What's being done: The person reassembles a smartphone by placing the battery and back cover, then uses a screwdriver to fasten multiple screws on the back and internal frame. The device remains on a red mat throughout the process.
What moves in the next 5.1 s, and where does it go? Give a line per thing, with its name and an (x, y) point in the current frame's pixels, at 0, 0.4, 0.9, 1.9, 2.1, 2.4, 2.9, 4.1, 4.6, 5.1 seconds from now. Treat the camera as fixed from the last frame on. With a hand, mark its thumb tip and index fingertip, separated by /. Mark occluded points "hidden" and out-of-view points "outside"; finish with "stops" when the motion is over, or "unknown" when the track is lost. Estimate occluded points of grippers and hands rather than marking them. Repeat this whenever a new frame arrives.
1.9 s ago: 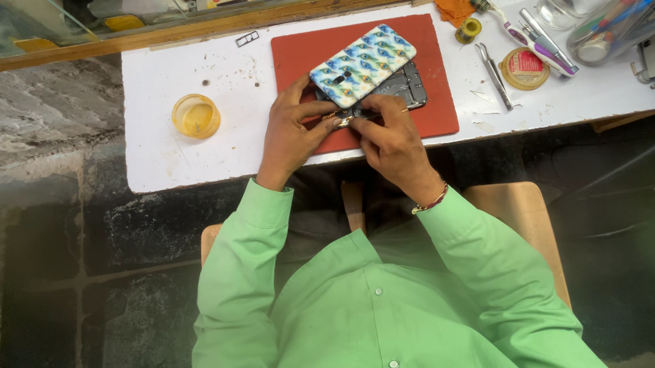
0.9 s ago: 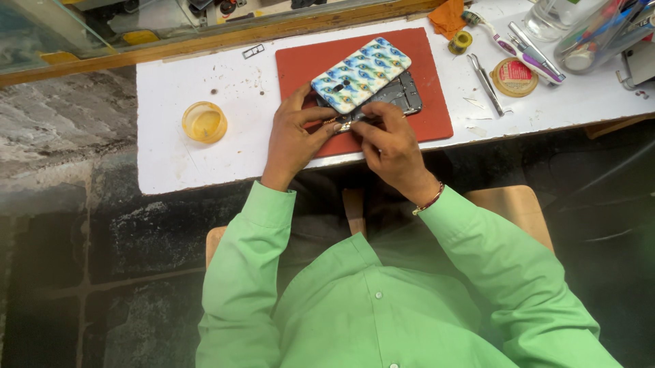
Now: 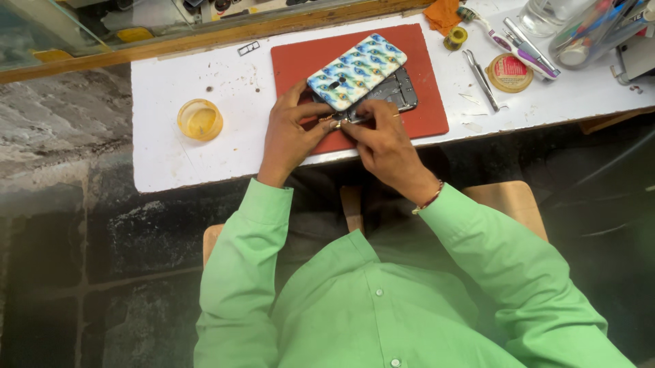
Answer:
blue-green patterned phone back cover: (358, 72) (358, 72) (358, 72) (358, 72) (358, 72) (358, 72) (358, 72) (360, 78) (372, 84) (370, 83)
left hand: (339, 122)/(334, 101) (340, 126)/(331, 98) (334, 125)/(332, 98) (335, 127)/(317, 98) (334, 125)/(320, 101) (326, 133)/(319, 106) (328, 130)/(333, 108) (342, 132)/(325, 98) (337, 140)/(319, 100) (335, 143)/(318, 100)
right hand: (360, 138)/(344, 126) (379, 122)/(366, 116) (375, 122)/(364, 116) (363, 127)/(357, 121) (361, 131)/(347, 120) (362, 131)/(349, 121) (363, 132)/(348, 121) (379, 111)/(342, 49) (377, 124)/(367, 69) (371, 126)/(373, 75)

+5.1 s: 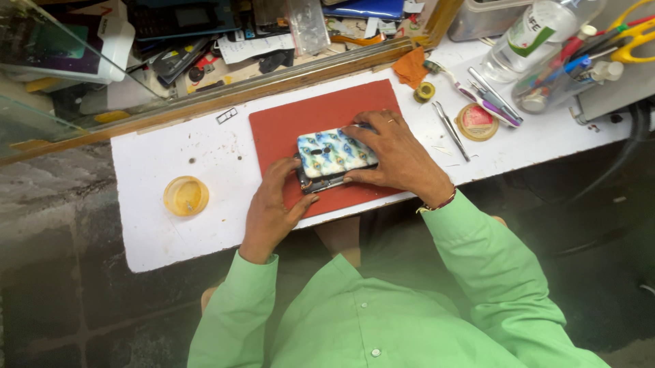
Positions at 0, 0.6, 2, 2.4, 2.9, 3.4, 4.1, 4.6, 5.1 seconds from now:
grey precision screwdriver: (493, 100) (493, 100) (485, 82) (492, 57) (351, 189) (323, 182) (349, 168) (343, 175) (329, 152)
small round yellow container: (186, 196) (186, 196) (186, 196) (173, 189) (168, 184) stops
left hand: (317, 199)/(296, 162) (301, 186)/(280, 159) (254, 182)/(232, 173) (203, 197)/(144, 188) (299, 195)/(288, 175) (316, 178)/(316, 166) (273, 139)/(283, 132) (275, 144)/(286, 136) (279, 143)/(291, 148)
right hand: (350, 180)/(346, 132) (475, 152)/(481, 143) (485, 90)/(476, 73) (498, 72)/(497, 52) (356, 177)/(354, 143) (329, 186)/(323, 148) (350, 164)/(340, 149) (342, 162)/(331, 148) (313, 159)/(306, 138)

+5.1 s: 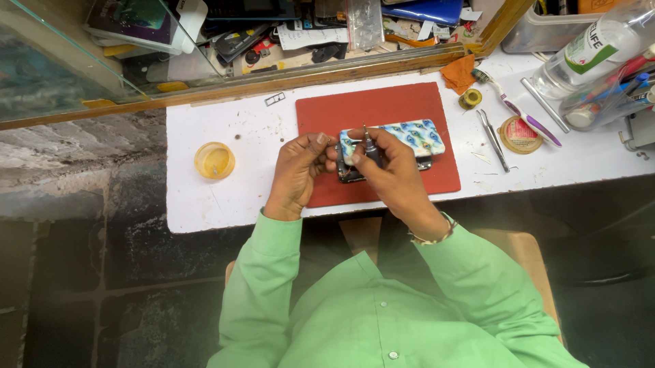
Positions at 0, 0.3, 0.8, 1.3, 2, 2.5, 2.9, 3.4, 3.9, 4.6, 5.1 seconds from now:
grey precision screwdriver: (370, 149) (355, 142) (335, 149) (284, 159) (285, 155) (290, 152) (285, 156) (282, 158) (283, 163) (296, 159) (420, 123)
left hand: (321, 135)/(331, 143) (324, 135)/(333, 145) (314, 142)/(324, 148) (279, 152)/(285, 152) (281, 153)/(285, 153) (280, 155)/(279, 150) (279, 153)/(280, 150) (277, 153)/(279, 151) (279, 154)/(279, 150) (278, 148)/(277, 150) (274, 156)/(274, 154)
right hand: (353, 155)/(349, 134) (335, 143)/(336, 133) (323, 147)/(324, 140) (281, 159)/(280, 154) (287, 158)/(290, 151) (288, 156)/(292, 145) (286, 161)/(288, 147) (288, 166)/(290, 154) (286, 167)/(287, 156) (286, 157)/(288, 151) (389, 124)/(391, 121)

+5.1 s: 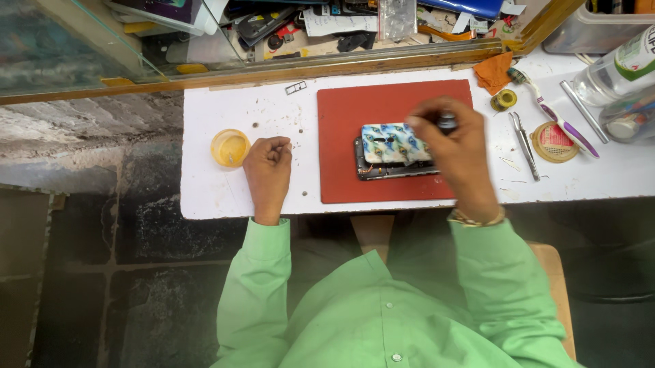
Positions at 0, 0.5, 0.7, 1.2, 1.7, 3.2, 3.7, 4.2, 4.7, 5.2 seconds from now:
grey precision screwdriver: (445, 124) (555, 163) (503, 184) (412, 201) (399, 203) hidden hidden hidden (528, 188) (478, 191)
left hand: (289, 147)/(288, 145) (275, 146)/(278, 138) (296, 157)/(294, 149) (381, 214)/(384, 201) (380, 172)/(383, 170) (285, 159)/(283, 153) (289, 158)/(287, 155) (292, 170)/(291, 158) (308, 162)/(300, 162) (299, 167)/(292, 165)
right hand: (412, 123)/(414, 120) (524, 154)/(523, 155) (470, 182)/(469, 180) (391, 207)/(387, 211) (396, 219)/(376, 201) unknown

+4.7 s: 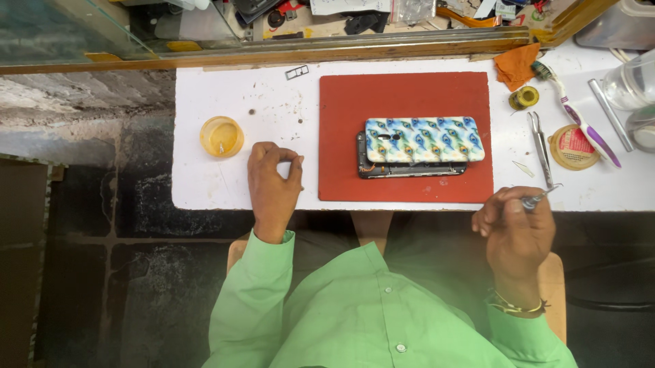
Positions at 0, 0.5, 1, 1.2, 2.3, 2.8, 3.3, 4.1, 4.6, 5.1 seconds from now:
grey precision screwdriver: (531, 202) (478, 201) (453, 189) (438, 202) (430, 214) (441, 204) (455, 195) (422, 175) (420, 174) (411, 170)
left hand: (301, 160)/(294, 160) (292, 164)/(284, 163) (326, 168)/(311, 162) (346, 181)/(329, 171) (382, 197)/(366, 187) (390, 190)/(377, 182) (390, 188)/(384, 179) (385, 183)/(386, 165) stops
right hand: (513, 202)/(505, 202) (478, 207)/(475, 171) (450, 202)/(462, 180) (432, 209)/(443, 194) (419, 223)/(425, 209) (439, 211)/(447, 199) (456, 201)/(479, 188) (419, 188)/(428, 170) (416, 185)/(426, 166) (408, 180)/(414, 168)

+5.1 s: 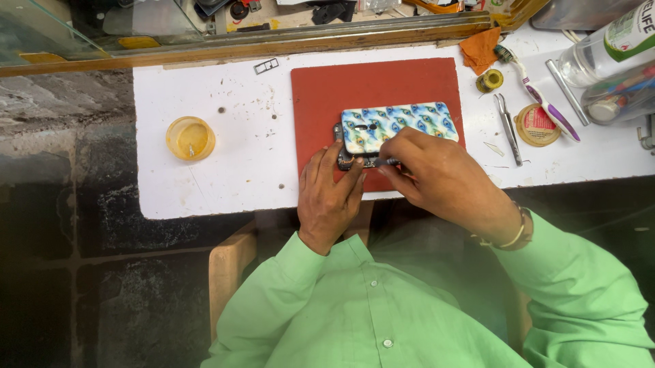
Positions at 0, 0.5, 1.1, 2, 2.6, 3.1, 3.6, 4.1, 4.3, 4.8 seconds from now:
grey precision screwdriver: (385, 160) (377, 162) (405, 157) (422, 165) (422, 171) (421, 172) (420, 173) (423, 167) (414, 167) (395, 165)
left hand: (363, 175)/(361, 158) (363, 173)/(360, 158) (364, 175)/(359, 159) (359, 174)/(371, 169) (368, 177)/(366, 173) (368, 177)/(366, 174) (369, 177)/(365, 174) (363, 181)/(358, 167) (358, 181)/(359, 170) (356, 182)/(362, 164)
right hand: (383, 170)/(388, 158) (381, 171)/(376, 157) (404, 165)/(409, 145) (424, 171)/(440, 151) (421, 180)/(439, 156) (422, 184)/(437, 154) (421, 183)/(437, 154) (424, 177)/(442, 151) (413, 177)/(423, 153) (395, 177)/(396, 152)

